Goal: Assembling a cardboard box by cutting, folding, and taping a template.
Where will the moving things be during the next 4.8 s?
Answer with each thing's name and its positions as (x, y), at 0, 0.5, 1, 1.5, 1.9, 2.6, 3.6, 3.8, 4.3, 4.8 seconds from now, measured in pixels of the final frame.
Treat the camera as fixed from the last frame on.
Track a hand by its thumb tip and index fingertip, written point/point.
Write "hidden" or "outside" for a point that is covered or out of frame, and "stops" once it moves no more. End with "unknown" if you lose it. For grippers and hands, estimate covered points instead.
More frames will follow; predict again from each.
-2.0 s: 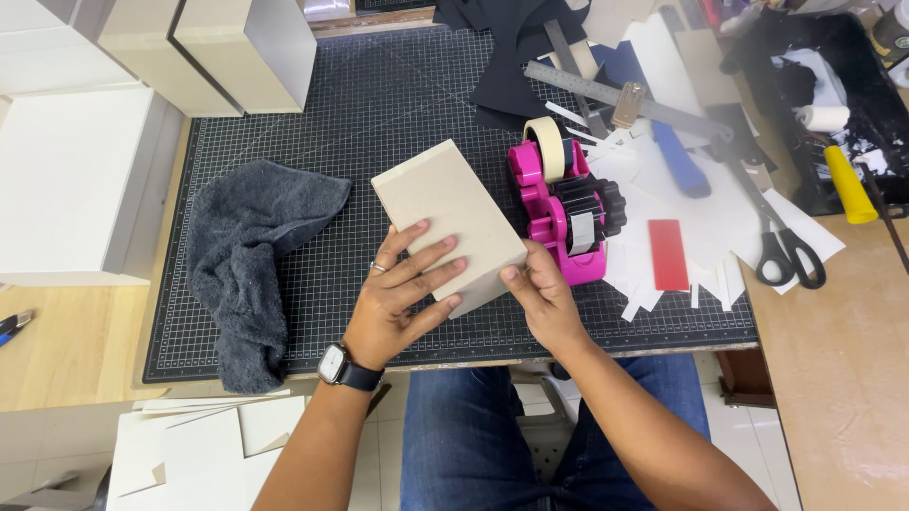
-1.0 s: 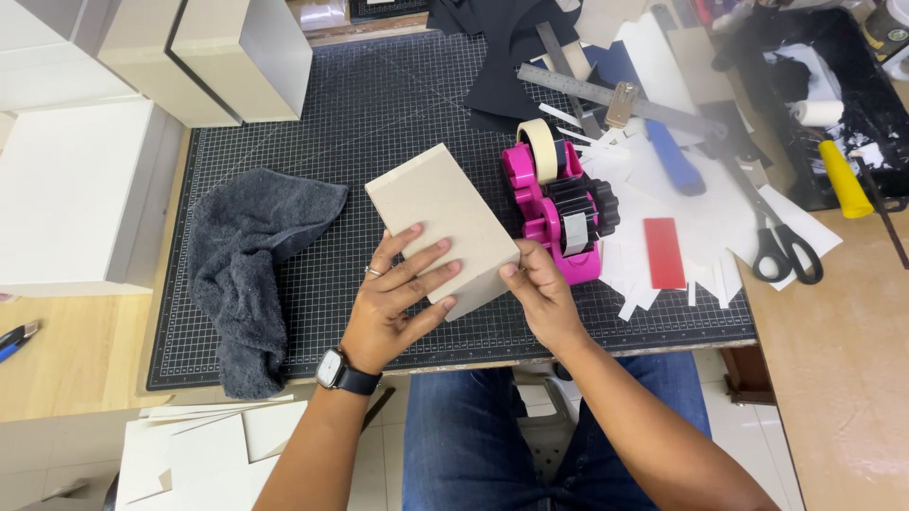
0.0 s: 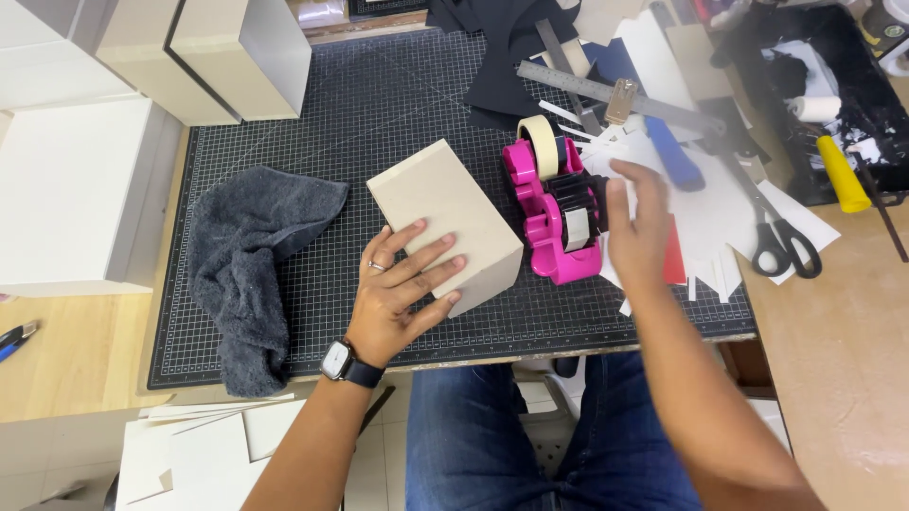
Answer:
piece of masking tape: hidden hidden (570, 192) (522, 225) (454, 283) (454, 285) (455, 288) stops
left hand: (459, 291)/(464, 264) (457, 291)/(463, 265) (455, 292)/(462, 265) (456, 295)/(460, 266) (408, 269)/(455, 264) (443, 272)/(458, 261) (457, 274)/(453, 262) (454, 276)/(456, 264) (450, 275)/(453, 264) (468, 279)/(458, 265)
right hand: (619, 180)/(613, 166) (593, 159)/(590, 170) (580, 178)/(600, 184) (544, 228)/(539, 233) (482, 318)/(462, 288) (476, 320)/(459, 288) (473, 326)/(461, 293) stops

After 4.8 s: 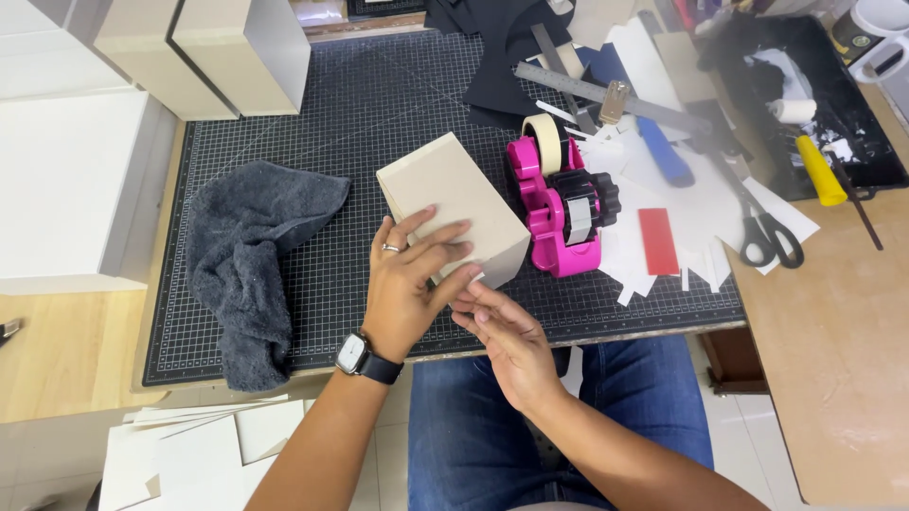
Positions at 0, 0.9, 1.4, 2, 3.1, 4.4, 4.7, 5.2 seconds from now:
piece of masking tape: hidden (575, 216) (573, 215) (529, 248) (512, 242) (515, 238) (509, 240) (502, 244)
left hand: (479, 267)/(469, 253) (488, 274)/(468, 254) (493, 266)/(480, 235) (499, 261)/(489, 222) (497, 258)/(515, 224) (526, 242)/(508, 240) (518, 250)/(507, 238) (509, 274)/(505, 239)
right hand: (480, 316)/(470, 282) (623, 202)/(628, 200) (589, 208)/(598, 210) (550, 273)/(543, 260) (527, 268)/(516, 249) (551, 253)/(542, 236) (509, 239)/(505, 240) (506, 251)/(501, 240)

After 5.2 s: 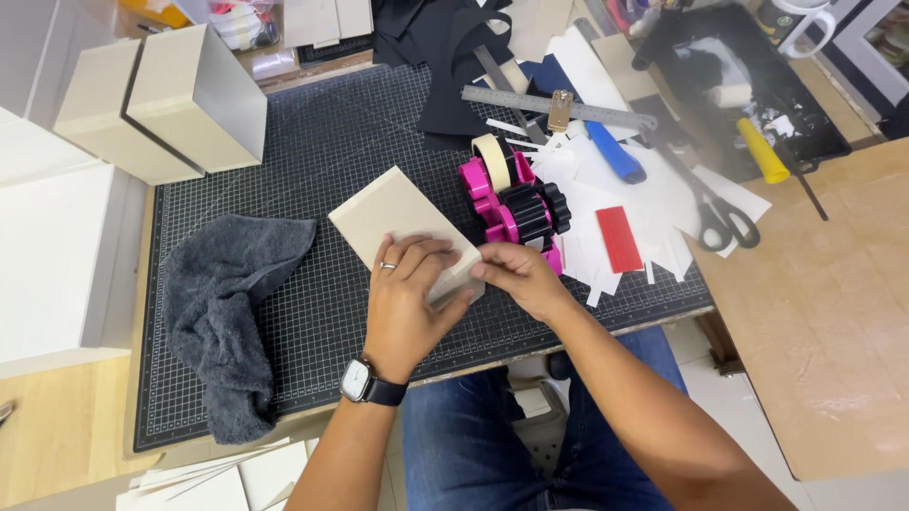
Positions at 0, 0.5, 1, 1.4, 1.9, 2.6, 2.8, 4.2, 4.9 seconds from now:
red plastic squeegee: (619, 240) (619, 240) (619, 240) (619, 240) (619, 240) (619, 240) (619, 240) (629, 219) (389, 298)
piece of masking tape: (535, 244) (532, 248) (464, 291) (446, 278) (443, 279) (448, 280) (445, 281) hidden hidden
left hand: (470, 293)/(459, 260) (410, 270)/(430, 268) (415, 263)/(428, 252) (421, 263)/(429, 252) (426, 265)/(431, 251) (453, 257)/(428, 252) (437, 269)/(429, 255) (465, 278)/(429, 252) (441, 303)/(395, 234)
right hand: (469, 269)/(463, 260) (536, 252)/(544, 244) (490, 310)/(482, 293) (470, 301)/(460, 283) (467, 301)/(459, 283) (468, 299)/(459, 285) (469, 299)/(458, 286) (628, 238)/(648, 214) (418, 316)/(404, 274)

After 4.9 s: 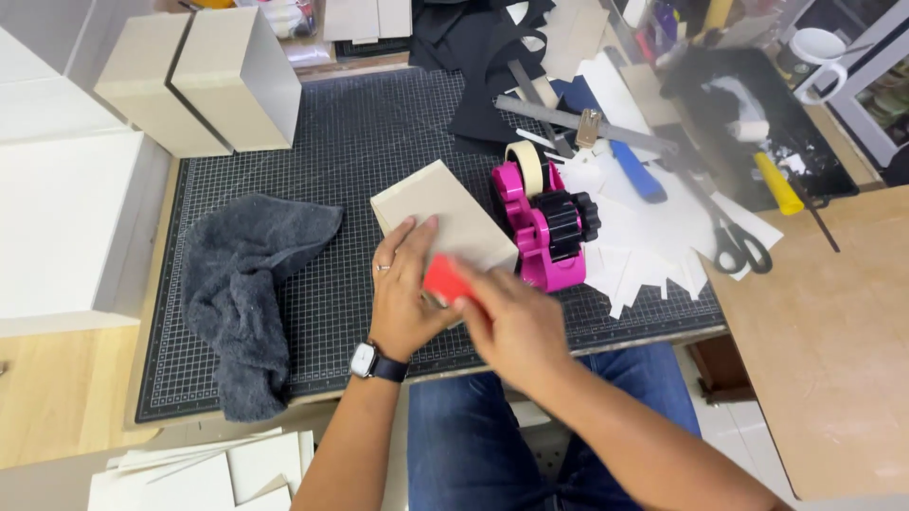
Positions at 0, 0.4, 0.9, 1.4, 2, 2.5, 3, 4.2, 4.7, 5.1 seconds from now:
beige cardboard box: (445, 227) (446, 238) (416, 278) (403, 239) (423, 259) (417, 264) (423, 257) (422, 257) (425, 265) (431, 256)
red plastic squeegee: (452, 281) (560, 228) (583, 261) (562, 261) (515, 269) (488, 311) (453, 333) (474, 313) (508, 292) (626, 227)
left hand: (473, 299)/(438, 226) (483, 320)/(450, 234) (416, 318)/(436, 282) (453, 320)/(447, 317) (482, 326)/(479, 311) (474, 330)/(474, 321) (468, 338)/(470, 337) (482, 326)/(478, 333) (483, 325)/(472, 328) (479, 328)/(473, 321)
right hand: (458, 307)/(448, 265) (560, 243)/(564, 205) (576, 267)/(583, 237) (556, 272)/(562, 219) (517, 285)/(511, 244) (488, 327)/(480, 278) (450, 353)/(440, 304) (473, 329)/(465, 282) (510, 296)/(507, 252) (618, 237)/(646, 204)

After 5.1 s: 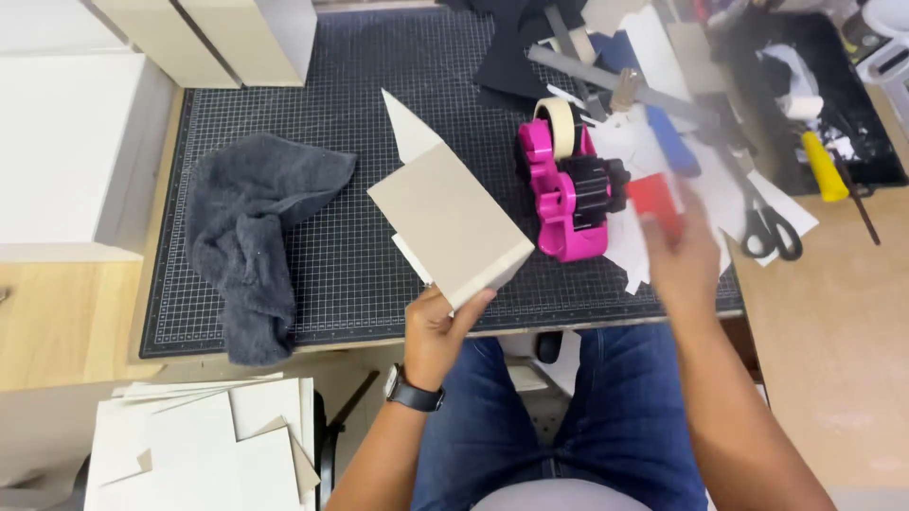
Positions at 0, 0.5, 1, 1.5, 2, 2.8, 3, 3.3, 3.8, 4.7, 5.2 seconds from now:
beige cardboard box: (449, 220) (452, 223) (450, 207) (456, 257) (457, 256) (460, 259) (468, 256) (493, 256) (498, 246) (492, 241) (495, 247)
red plastic squeegee: (655, 203) (678, 234) stops
long thin glue brush: (852, 190) (852, 190) (852, 190) (852, 190) (852, 190) (852, 190) (852, 190) (852, 190) (892, 200) outside (903, 159)
left hand: (494, 298)/(488, 290) (474, 320)/(477, 306) (476, 314)/(490, 294) (401, 362)/(412, 338) (447, 351)/(405, 304) (484, 312)/(511, 216) (470, 271)/(501, 232) (496, 210)/(497, 179) (492, 175)/(475, 167) (485, 173)/(466, 157) (503, 181)/(486, 155)
right hand: (646, 213)/(679, 180) (597, 216)/(624, 176) (496, 308)/(538, 178) (515, 314)/(532, 192) (515, 312)/(530, 190) (519, 321)/(523, 190) (523, 318)/(530, 193) (626, 278)/(650, 209) (876, 215)/(894, 199) (901, 140)/(879, 154) (894, 138)/(859, 159)

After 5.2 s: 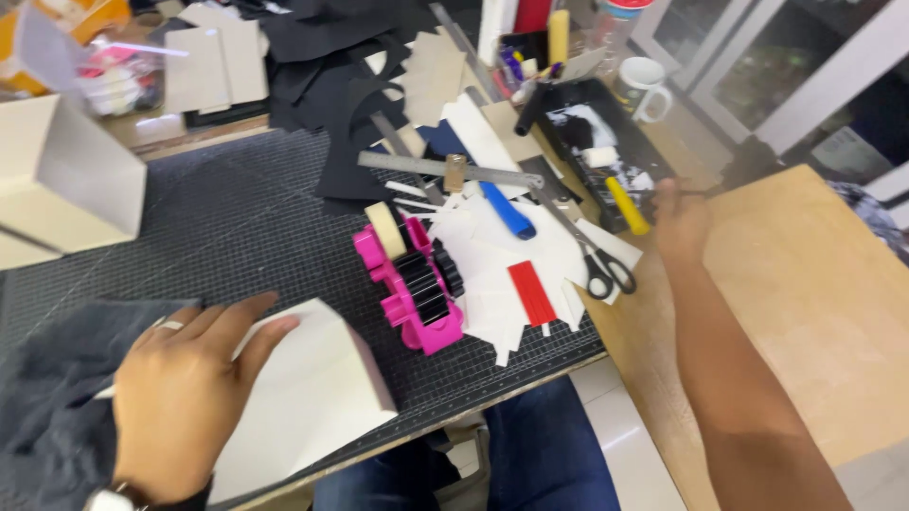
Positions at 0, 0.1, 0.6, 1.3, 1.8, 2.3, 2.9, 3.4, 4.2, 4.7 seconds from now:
long thin glue brush: (682, 193) (682, 192) (588, 308) (461, 321) (472, 320) (477, 327) (479, 337) (507, 357) (508, 368) (500, 382)
left hand: (289, 326)/(268, 304) (294, 325)/(266, 307) (293, 318)/(272, 308) (293, 317)/(273, 309) (293, 316)/(272, 306) (293, 314)/(272, 307) (293, 316)/(273, 306) (293, 315)/(271, 308) (304, 313)/(259, 324) (302, 313)/(259, 322)
right hand: (669, 178)/(657, 195) (680, 179)/(667, 186) (570, 302)/(559, 305) (438, 316)/(424, 321) (452, 313)/(432, 324) (470, 317)/(447, 333) (468, 332)/(442, 345) (504, 346)/(478, 366) (495, 364)/(474, 369) (484, 380)/(464, 391)

